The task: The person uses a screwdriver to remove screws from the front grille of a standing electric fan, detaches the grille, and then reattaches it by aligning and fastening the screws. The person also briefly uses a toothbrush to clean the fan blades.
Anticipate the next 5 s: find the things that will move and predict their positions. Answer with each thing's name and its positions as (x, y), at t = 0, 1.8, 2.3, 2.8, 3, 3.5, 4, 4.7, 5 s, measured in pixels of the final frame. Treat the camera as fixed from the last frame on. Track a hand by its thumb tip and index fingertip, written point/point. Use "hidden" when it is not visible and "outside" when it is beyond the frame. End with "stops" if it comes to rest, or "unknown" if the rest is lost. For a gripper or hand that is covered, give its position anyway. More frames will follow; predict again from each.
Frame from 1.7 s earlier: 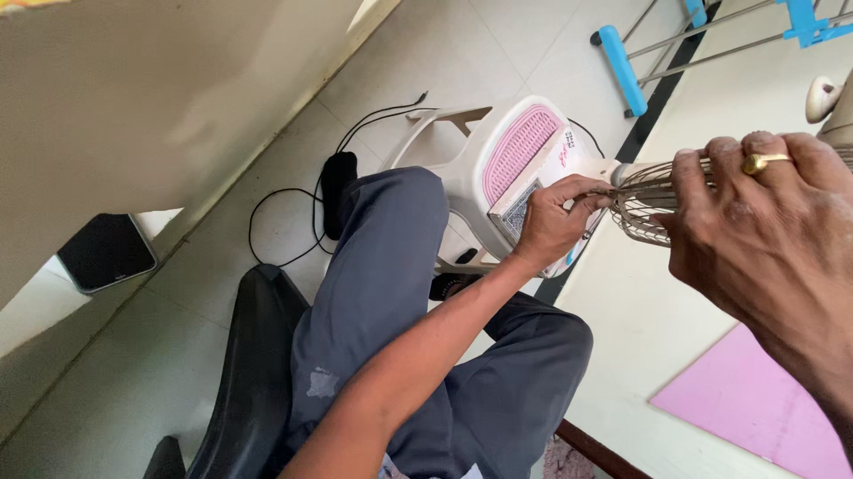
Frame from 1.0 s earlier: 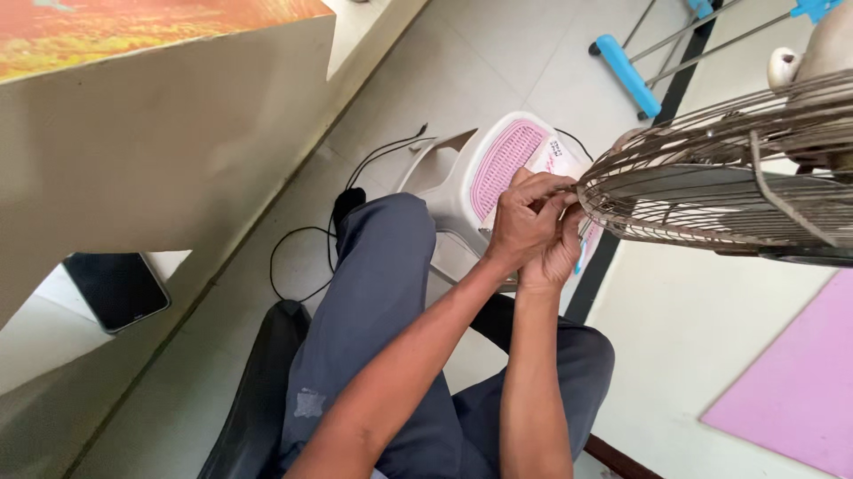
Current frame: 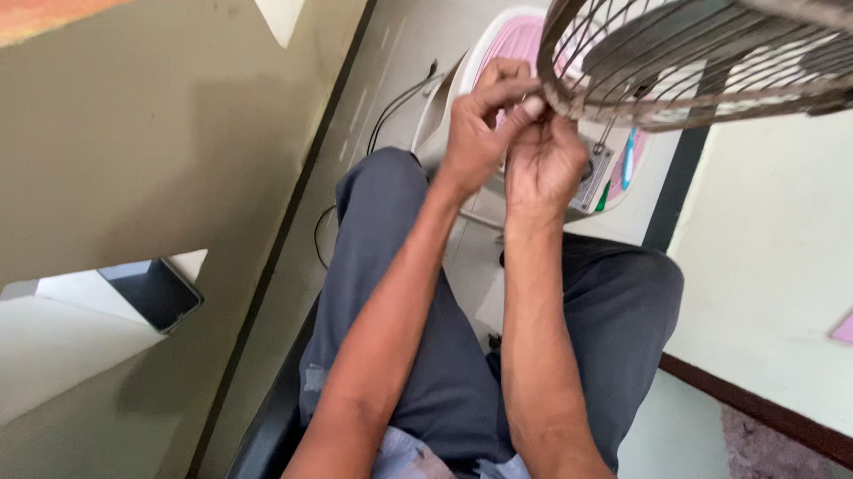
metal electric fan with wire grille: (706, 60) (678, 83) (673, 74) (705, 52) (766, 14) (760, 16) (761, 25) (745, 26) (739, 27)
right hand: (559, 109)/(565, 84) (594, 95)/(586, 72) (588, 99)/(587, 74) (572, 140)/(561, 156) (616, 229)/(597, 225) outside outside outside outside

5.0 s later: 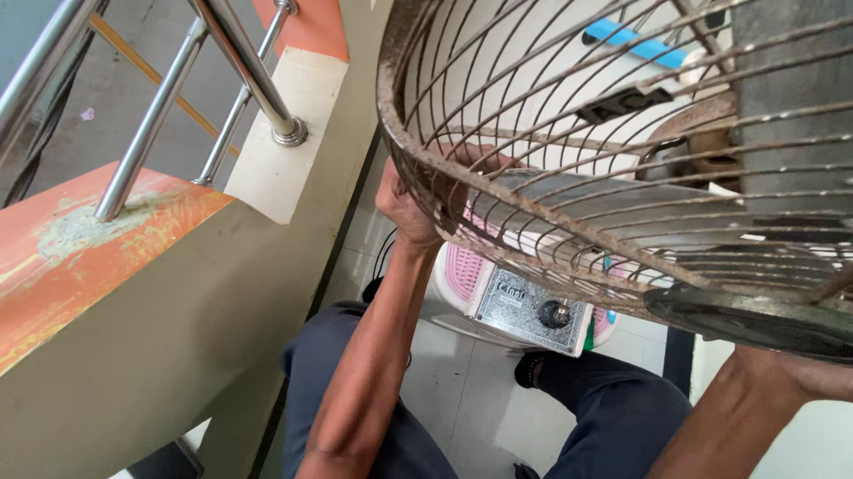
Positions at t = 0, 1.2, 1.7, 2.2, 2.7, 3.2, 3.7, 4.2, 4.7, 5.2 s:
metal electric fan with wire grille: (673, 193) (767, 159) (778, 176) (778, 176) (778, 176) (808, 149) (797, 140) (803, 157) (818, 169) (828, 164)
teal and white toothbrush: (610, 306) (610, 306) (610, 306) (608, 314) outside outside outside outside outside outside
left hand: (418, 160)/(442, 159) (402, 197)/(451, 186) (394, 206)/(424, 208) (449, 253)/(456, 263) (430, 254)/(433, 240) (447, 272)/(461, 225) (466, 263)/(463, 227) (471, 258)/(465, 225) (473, 259)/(469, 231) (472, 260)/(470, 235)
right hand: outside outside (710, 335)/(707, 324) (593, 309)/(601, 296) (759, 439)/(709, 420) (688, 440)/(663, 404) (650, 419)/(618, 396) (680, 421)/(642, 402) (677, 422)/(639, 405) (649, 404)/(613, 395)

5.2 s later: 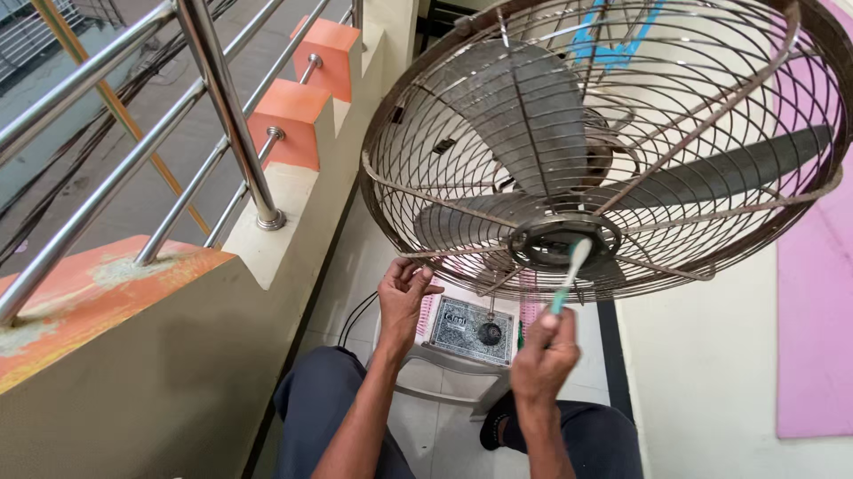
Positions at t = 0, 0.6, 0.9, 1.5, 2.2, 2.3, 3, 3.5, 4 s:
metal electric fan with wire grille: (581, 176) (569, 178) (565, 179) (574, 175) (551, 183) stops
teal and white toothbrush: (564, 290) (616, 266) (608, 265) (640, 255) (677, 387) (640, 388) (558, 344) (449, 288) (399, 308)
black power cord: (353, 315) (353, 315) (353, 315) (353, 315) (353, 315) (353, 315) (373, 277) (361, 297) (336, 304)
left hand: (428, 266)/(425, 256) (426, 267)/(424, 254) (427, 268)/(426, 255) (430, 270)/(428, 253) (424, 266)/(422, 263) (437, 262)/(435, 260) (397, 249)/(397, 248) (370, 301)/(373, 296) (342, 303)/(339, 301)
right hand: (538, 313)/(525, 324) (596, 290)/(579, 298) (585, 294)/(569, 311) (612, 266)/(589, 278) (664, 410)/(631, 427) (632, 414)/(612, 428) (574, 378)/(559, 396) (453, 297)/(452, 302) (411, 325)/(406, 332)

